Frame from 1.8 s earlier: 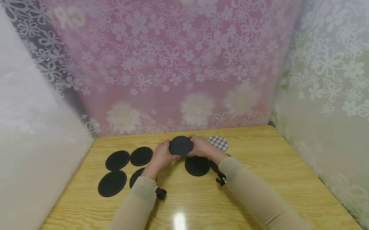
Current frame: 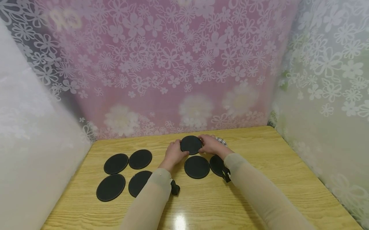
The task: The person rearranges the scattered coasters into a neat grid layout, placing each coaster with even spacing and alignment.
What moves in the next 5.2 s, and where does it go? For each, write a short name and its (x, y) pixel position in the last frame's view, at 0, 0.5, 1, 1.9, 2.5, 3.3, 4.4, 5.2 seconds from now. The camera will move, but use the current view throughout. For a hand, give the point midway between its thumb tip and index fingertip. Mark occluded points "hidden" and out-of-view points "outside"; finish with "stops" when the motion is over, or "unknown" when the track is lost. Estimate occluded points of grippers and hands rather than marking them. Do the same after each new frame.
left hand: (189, 146) (189, 148) (191, 150) (191, 151) (191, 149) (186, 149) (162, 159) (148, 169)
right hand: (201, 144) (202, 147) (201, 148) (202, 149) (202, 148) (196, 148) (179, 160) (168, 167)

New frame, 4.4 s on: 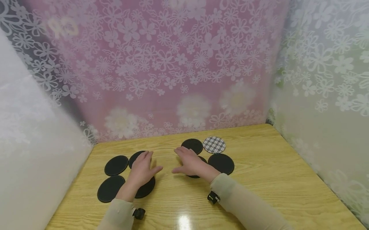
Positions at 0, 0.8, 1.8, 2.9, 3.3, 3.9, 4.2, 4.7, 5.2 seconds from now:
black round coaster: (142, 186) (142, 186) (142, 186) (142, 184) (142, 184) (142, 184) (143, 183) (144, 182) (150, 178)
left hand: (161, 159) (147, 169) (143, 181) (140, 188) (141, 187) (141, 187) (141, 185) (143, 185) (149, 181)
right hand: (177, 160) (166, 167) (157, 177) (156, 183) (156, 182) (156, 183) (157, 182) (158, 181) (162, 176)

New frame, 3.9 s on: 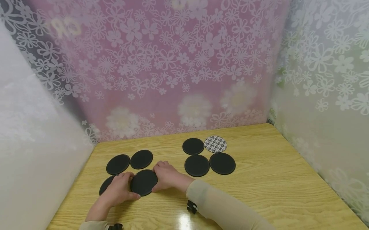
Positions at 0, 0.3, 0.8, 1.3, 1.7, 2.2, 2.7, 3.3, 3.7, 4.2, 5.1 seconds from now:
black round coaster: (144, 183) (144, 182) (145, 181) (151, 177) (159, 170) (168, 165) (169, 165) (169, 166) stops
left hand: (142, 186) (143, 184) (144, 183) (150, 180) (157, 173) (166, 167) (167, 167) stops
right hand: (157, 181) (158, 181) (159, 180) (164, 175) (171, 169) (179, 163) (180, 164) (181, 165) stops

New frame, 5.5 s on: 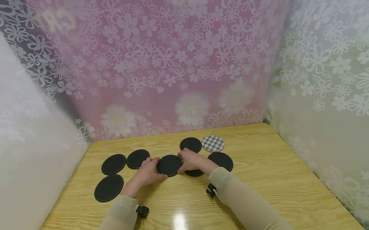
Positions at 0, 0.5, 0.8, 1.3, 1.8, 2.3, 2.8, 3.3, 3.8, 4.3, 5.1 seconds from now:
left hand: (168, 168) (168, 168) (167, 166) (159, 162) (147, 159) (140, 158) (139, 157) (137, 161) (138, 162) (141, 163) (142, 160)
right hand: (181, 164) (181, 164) (181, 164) (179, 160) (171, 151) (164, 151) (158, 152) (155, 155) stops

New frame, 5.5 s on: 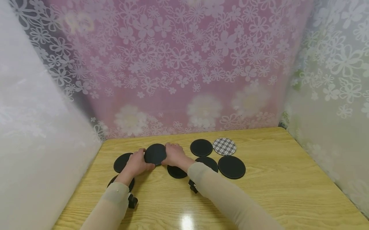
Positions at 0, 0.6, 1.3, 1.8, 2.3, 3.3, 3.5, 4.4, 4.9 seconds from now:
black round coaster: (156, 154) (165, 147) (176, 144) (178, 146) (179, 147) stops
left hand: (155, 157) (163, 150) (173, 146) (177, 147) (177, 148) (178, 150) (178, 150) (176, 148) (171, 149)
right hand: (167, 154) (176, 148) (186, 145) (189, 147) (191, 148) (192, 149) (191, 149) (192, 148) (184, 146)

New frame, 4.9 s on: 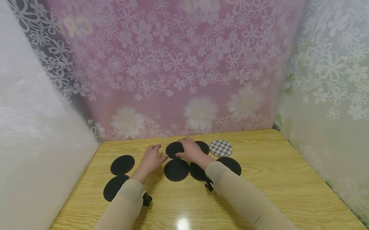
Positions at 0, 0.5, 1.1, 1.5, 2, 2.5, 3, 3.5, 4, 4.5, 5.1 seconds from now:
left hand: (168, 150) (157, 154) (144, 161) (134, 168) (123, 175) (119, 182) (117, 187) (115, 191) (116, 191) (117, 191) (121, 191)
right hand: (181, 147) (169, 155) (158, 165) (152, 172) (145, 180) (140, 184) (138, 187) stops

